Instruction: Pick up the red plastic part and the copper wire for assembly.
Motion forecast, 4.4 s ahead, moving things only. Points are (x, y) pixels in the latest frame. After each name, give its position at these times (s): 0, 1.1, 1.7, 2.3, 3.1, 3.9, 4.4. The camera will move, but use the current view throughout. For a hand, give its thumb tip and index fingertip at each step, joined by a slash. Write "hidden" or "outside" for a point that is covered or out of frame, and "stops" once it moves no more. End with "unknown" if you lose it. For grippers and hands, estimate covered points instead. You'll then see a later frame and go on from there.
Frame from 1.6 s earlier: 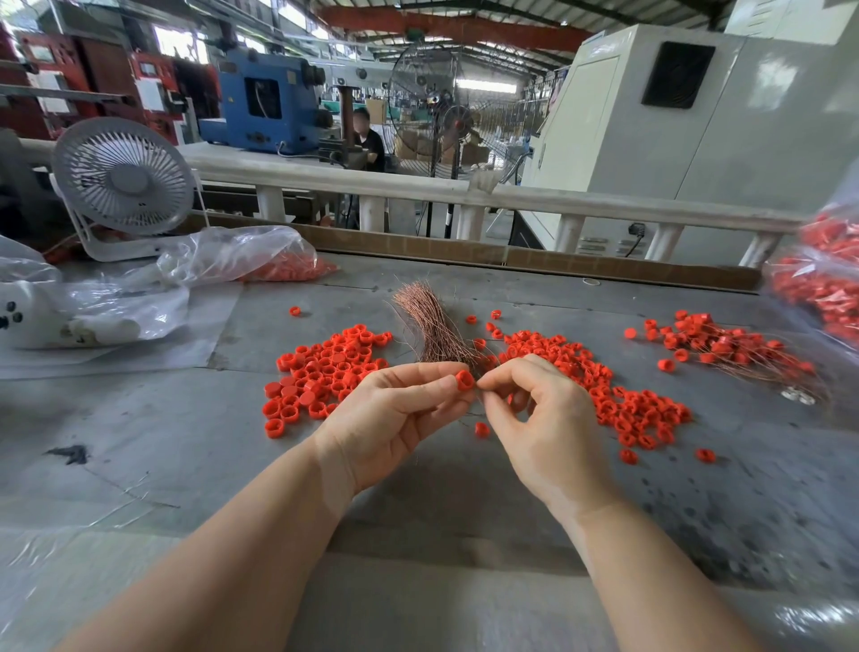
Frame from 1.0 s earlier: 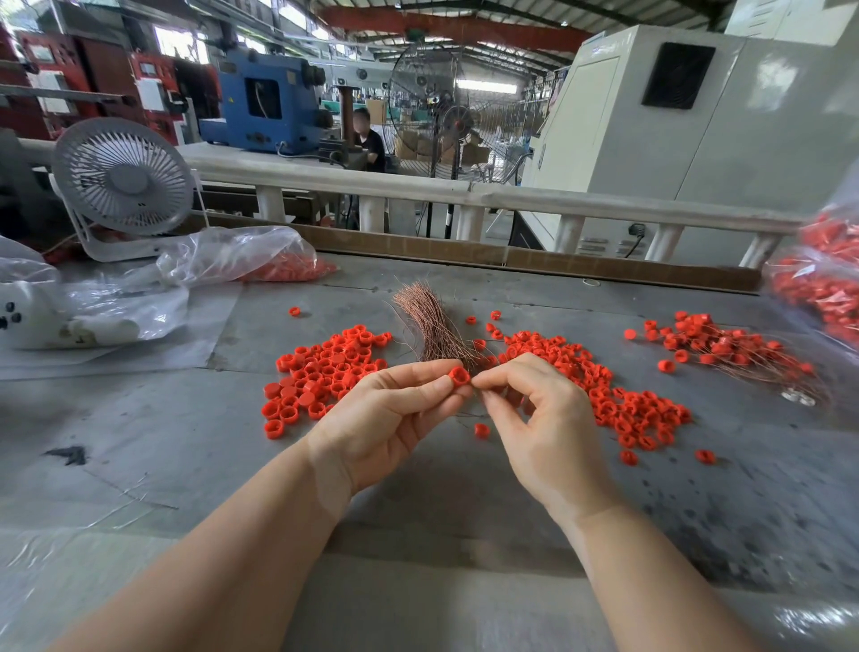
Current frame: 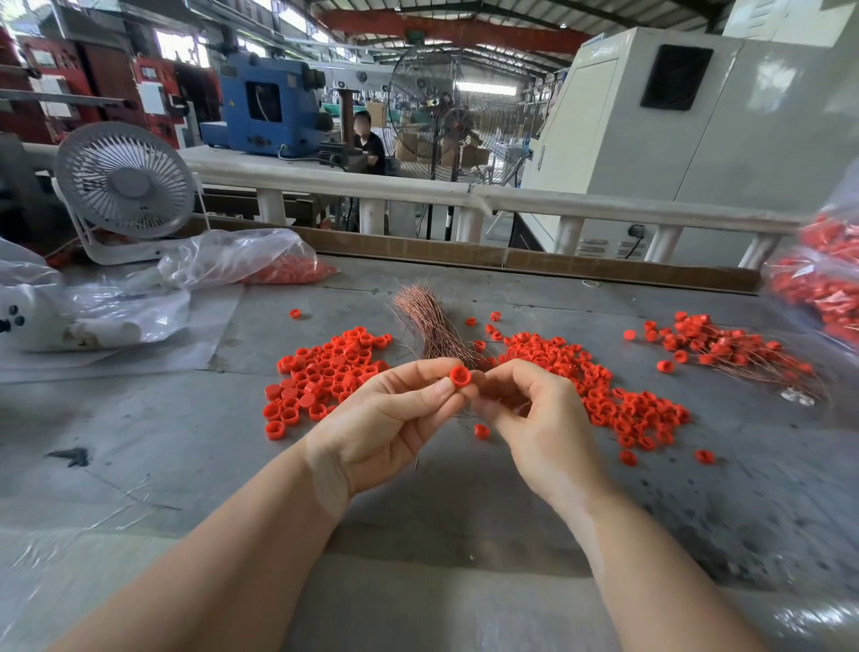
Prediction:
red plastic cap: (460, 376) (445, 364) (460, 376) (466, 382) (457, 375) (463, 384) (463, 383)
thin copper wire: (417, 454) (463, 414) (467, 418) (473, 417) (466, 415) (475, 412) (476, 411)
small red plastic insert: (481, 432) (488, 405) (480, 377) (477, 372) (490, 432) stops
left hand: (449, 389)/(467, 367) (438, 374)/(445, 356) (452, 385)/(463, 364) (459, 392)/(469, 377) (451, 383)/(467, 366) (454, 394)/(470, 373) (454, 392)/(473, 374)
right hand: (465, 392)/(464, 389) (487, 402)/(481, 403) (478, 383)/(473, 381) (474, 378)/(476, 372) (473, 385)/(456, 375) (471, 389)/(467, 401) (469, 387)/(461, 396)

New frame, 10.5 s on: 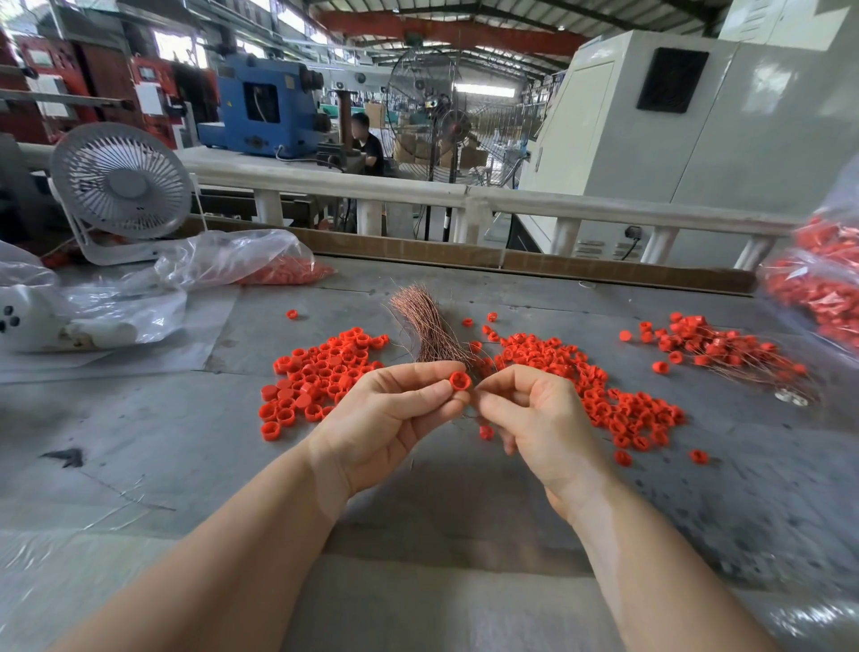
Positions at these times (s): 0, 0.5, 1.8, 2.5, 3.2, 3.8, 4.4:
red plastic cap: (460, 380) (450, 365) (449, 402) (449, 392) (449, 382) (457, 383) (466, 379)
left hand: (448, 393)/(467, 374) (440, 380)/(457, 359) (457, 384)/(454, 399) (452, 383)/(451, 393) (456, 391)/(462, 366) (465, 402)/(463, 375) (461, 395)/(474, 371)
right hand: (465, 392)/(469, 402) (472, 390)/(477, 399) (481, 384)/(481, 397) (474, 393)/(477, 408) (488, 381)/(488, 394) (475, 390)/(479, 405) (477, 385)/(482, 400)

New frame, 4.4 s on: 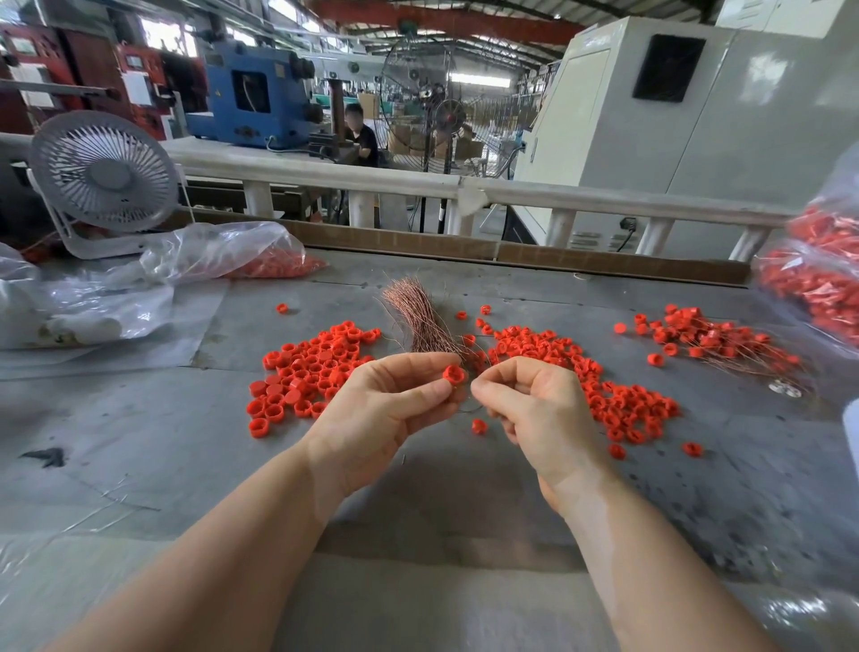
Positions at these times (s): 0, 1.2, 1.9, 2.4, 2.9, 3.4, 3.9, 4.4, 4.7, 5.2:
thin copper wire: (470, 410) (467, 409) (469, 409) (467, 410) (465, 411) (467, 411) (464, 412) (464, 411) (461, 404) (466, 382)
left hand: (450, 391)/(463, 367) (438, 385)/(459, 362) (438, 381)/(459, 364) (438, 382)/(460, 362) (439, 386)/(461, 368) (440, 384)/(461, 367) (438, 388)/(459, 369) (439, 386)/(461, 364) (436, 382)/(458, 362) (439, 376)/(458, 364)
right hand: (467, 381)/(472, 396) (471, 380)/(476, 395) (471, 380)/(476, 390) (469, 380)/(475, 388) (459, 384)/(465, 398) (465, 384)/(469, 395) (461, 385)/(464, 395) (461, 381)/(468, 392) (455, 382)/(461, 391) (455, 386)/(453, 394)

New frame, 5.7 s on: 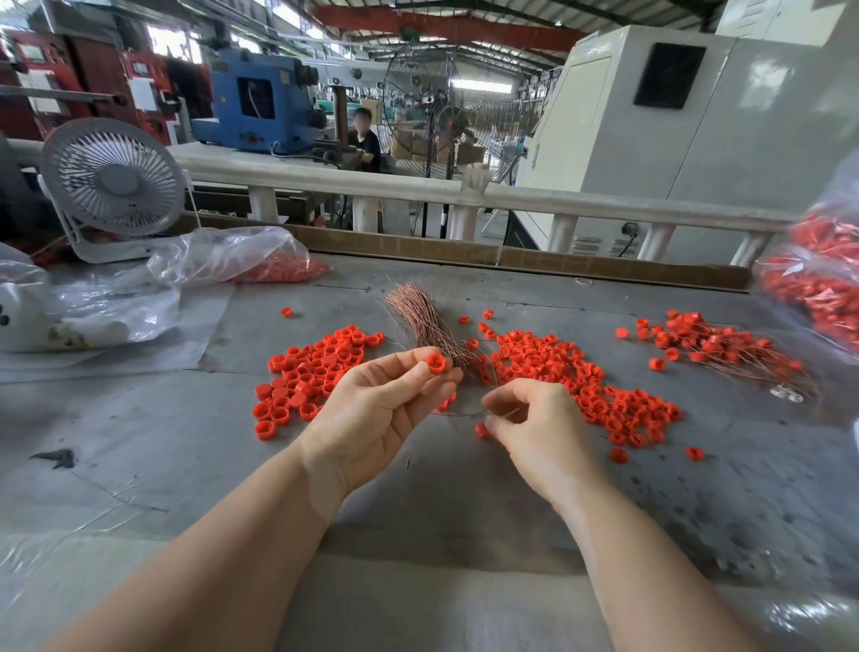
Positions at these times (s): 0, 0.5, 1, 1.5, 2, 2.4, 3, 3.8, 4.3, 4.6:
red plastic cap: (436, 363) (446, 368) (459, 379) stops
small red plastic insert: (482, 430) (488, 372) (468, 375) stops
left hand: (432, 367)/(445, 356) (439, 372)/(452, 362) (454, 381)/(468, 374) stops
right hand: (481, 416)/(476, 407) (484, 375)/(485, 378) (468, 381)/(465, 372) (464, 383)/(463, 375) (462, 387)/(462, 380) (463, 390)/(464, 381) (459, 387)/(465, 376) (467, 378)/(468, 366) (467, 383)/(468, 381) (467, 384)/(465, 381)

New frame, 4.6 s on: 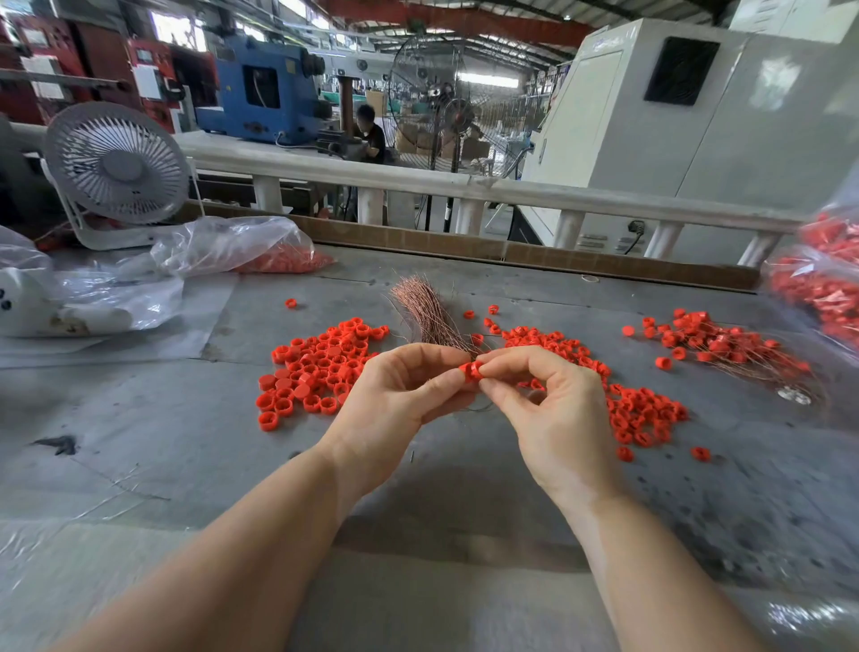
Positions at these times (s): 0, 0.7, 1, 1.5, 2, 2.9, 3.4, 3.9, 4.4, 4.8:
small red plastic insert: (476, 370) (494, 354) (506, 350) (491, 356) (476, 367) (472, 370) (479, 366) (474, 369) stops
right hand: (474, 379)/(473, 375) (493, 364)/(499, 360) (512, 361)/(506, 356) (488, 359)/(491, 359) (480, 370)/(476, 370) (472, 381)/(470, 376) (475, 373)/(482, 368) (472, 377)/(473, 376) stops

